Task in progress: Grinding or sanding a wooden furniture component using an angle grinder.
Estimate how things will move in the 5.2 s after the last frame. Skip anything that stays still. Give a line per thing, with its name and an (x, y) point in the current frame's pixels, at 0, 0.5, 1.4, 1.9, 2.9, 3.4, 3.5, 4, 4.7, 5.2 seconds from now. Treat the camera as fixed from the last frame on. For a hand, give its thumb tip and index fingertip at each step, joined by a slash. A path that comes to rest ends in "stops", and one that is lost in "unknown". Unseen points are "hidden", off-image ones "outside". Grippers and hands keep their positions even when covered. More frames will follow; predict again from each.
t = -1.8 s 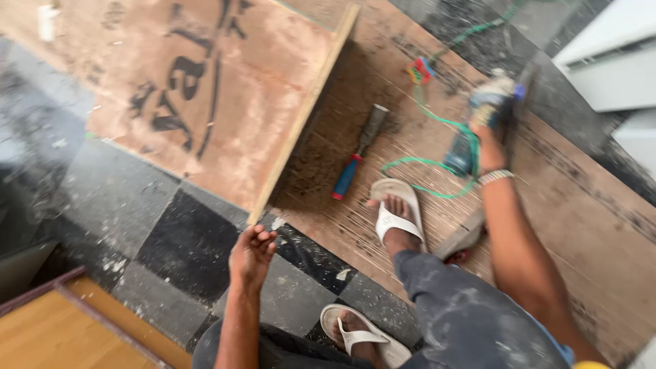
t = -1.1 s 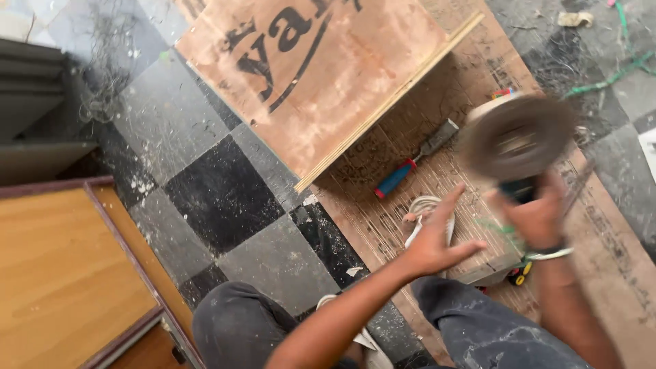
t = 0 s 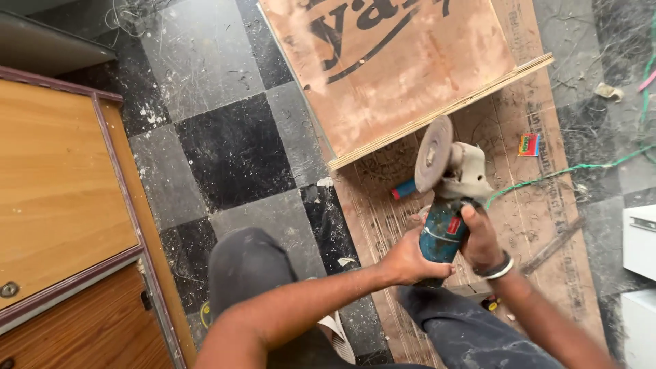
teal angle grinder with blue sanding disc: (451, 203) (423, 205) (406, 194) (400, 198) (405, 211) (415, 205) (404, 209) (397, 208) (411, 199) (402, 193)
left hand: (451, 272)/(443, 240) (440, 275)/(436, 238) (445, 249)/(418, 224) (452, 258)/(422, 224) (455, 266)/(444, 237) (464, 262)/(453, 234) (460, 263)/(442, 234) (453, 260)/(443, 241) (457, 256)/(448, 228) (455, 249)/(444, 226)
right hand: (467, 207)/(444, 199) (420, 199)/(405, 191) (374, 215)/(404, 185) (374, 217)/(390, 206) (372, 226)/(396, 212) (382, 220)/(409, 209) (372, 224)/(400, 211) (366, 227)/(386, 208) (381, 214)/(407, 200) (372, 213)/(404, 201)

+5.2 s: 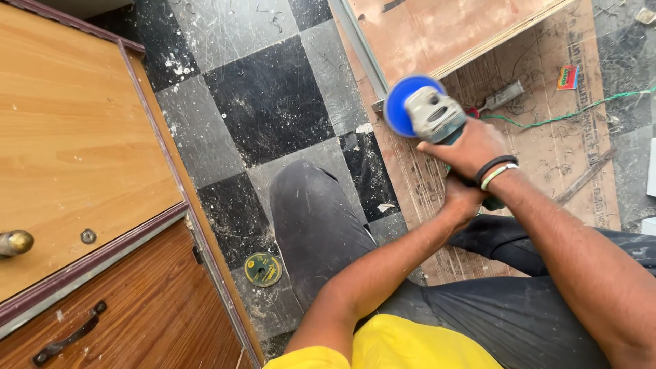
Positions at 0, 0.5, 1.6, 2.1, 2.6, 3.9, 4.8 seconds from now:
teal angle grinder with blue sanding disc: (445, 132) (468, 118) (494, 87) (443, 102) (486, 83) (490, 93) (565, 60)
left hand: (499, 185)/(486, 164) (506, 175)/(499, 158) (519, 147)/(514, 124) (490, 154)/(484, 150) (511, 144)/(511, 128) (560, 122)/(540, 117) (609, 124)/(594, 113)
right hand: (421, 151)/(450, 139) (440, 133)/(472, 128) (468, 95)/(496, 94) (434, 115)/(459, 103) (464, 92)/(492, 91) (470, 119)/(485, 92) (541, 80)/(567, 78)

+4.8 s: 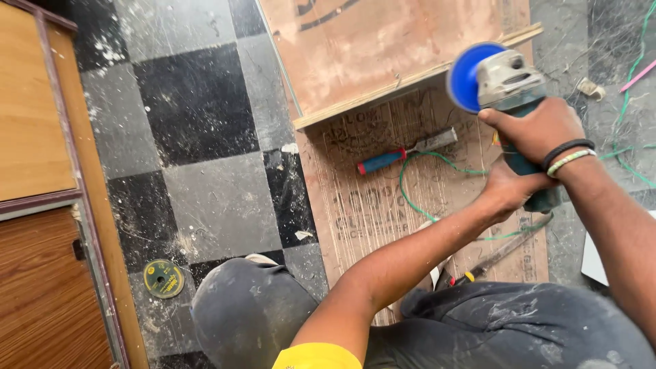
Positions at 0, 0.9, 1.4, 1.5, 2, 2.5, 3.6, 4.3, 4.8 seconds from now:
teal angle grinder with blue sanding disc: (516, 109) (453, 112) (483, 101) (493, 97) (531, 70) (446, 97) (477, 67) (571, 33) (623, 79)
left hand: (553, 179)/(545, 167) (522, 175)/(512, 153) (532, 164)/(527, 144) (537, 162)/(532, 139) (563, 137)/(557, 120) (518, 144)/(507, 125) (547, 116)/(540, 95) (594, 104)/(591, 86) (587, 161)/(560, 123)
right hand: (484, 122)/(515, 126) (431, 130)/(464, 116) (454, 116)/(483, 106) (461, 111)/(490, 104) (498, 77)/(538, 84) (426, 119)/(460, 103) (457, 82)/(493, 69) (537, 34)/(566, 42) (597, 86)/(603, 75)

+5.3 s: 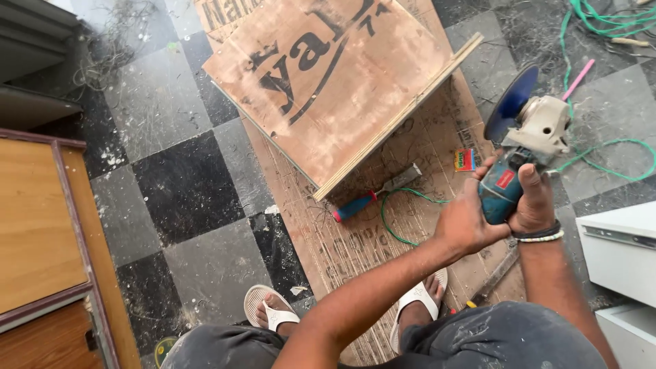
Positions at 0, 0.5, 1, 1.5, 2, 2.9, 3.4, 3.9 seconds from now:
teal angle grinder with blue sanding disc: (521, 156) (515, 185) (498, 183) (479, 189) (464, 194) (423, 170) (399, 179) (444, 167)
left hand: (512, 224)/(478, 180) (319, 226)/(295, 205) (322, 192)/(315, 182) (304, 217)/(282, 218) (464, 269)/(441, 232) (484, 243)/(486, 233) (470, 246)/(472, 235) (488, 240)/(493, 242)
right hand: (533, 172)/(502, 154) (516, 185)/(513, 169) (515, 170)/(493, 165) (483, 195)/(475, 166) (465, 188)/(453, 177) (396, 186)/(438, 155) (376, 197)/(413, 164) (415, 175)/(457, 149)

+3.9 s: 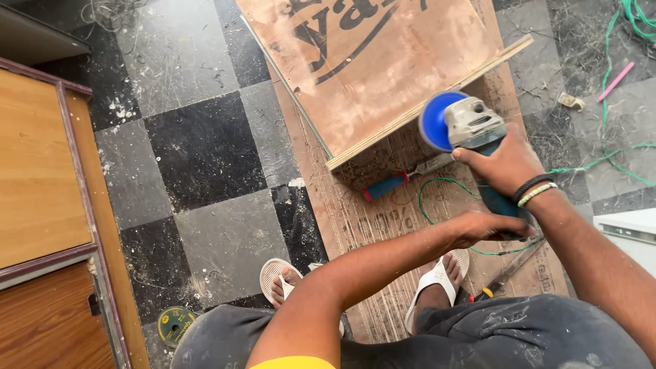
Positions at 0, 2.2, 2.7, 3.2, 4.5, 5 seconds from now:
teal angle grinder with blue sanding disc: (484, 150) hidden (580, 138) (570, 126) (535, 190) (506, 201)
plywood drawer with black lettering: (369, 53) (332, 69) (330, 94) (347, 99) (366, 117) (366, 117)
left hand: (525, 228)/(527, 229) (314, 195)/(304, 189) (266, 185)/(238, 165) (362, 208)/(328, 186) (561, 261)/(501, 196) (547, 267)/(542, 248)

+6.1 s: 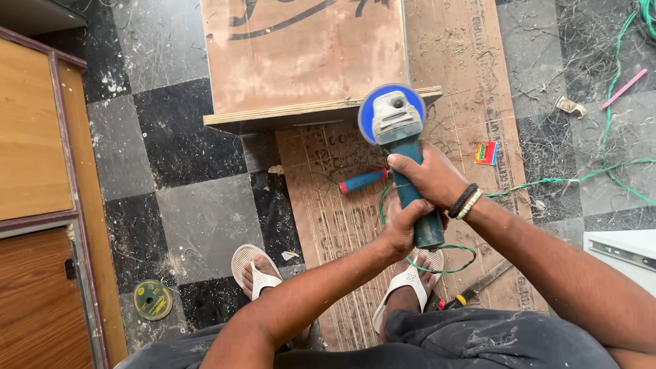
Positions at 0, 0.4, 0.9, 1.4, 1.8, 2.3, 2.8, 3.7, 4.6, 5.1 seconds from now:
teal angle grinder with blue sanding disc: (404, 152) (435, 150) (461, 145) (514, 128) (487, 129) (407, 159) (393, 149) (475, 156) (410, 144) (443, 143)
left hand: (428, 205)/(439, 206) (453, 205)/(460, 205) (473, 200)/(477, 198) (503, 201)/(471, 162) (496, 213)/(470, 161) (411, 222)/(412, 200) (399, 211)/(398, 193) (454, 227)/(435, 180) (459, 201)/(456, 182) (483, 202)/(484, 193)
right hand: (392, 160)/(399, 160) (424, 155)/(427, 156) (453, 145)/(449, 152) (507, 131)/(501, 124) (483, 144)/(463, 129) (398, 167)/(398, 158) (384, 157)/(383, 149) (452, 176)/(451, 156) (383, 158)/(410, 149) (418, 153)/(445, 153)

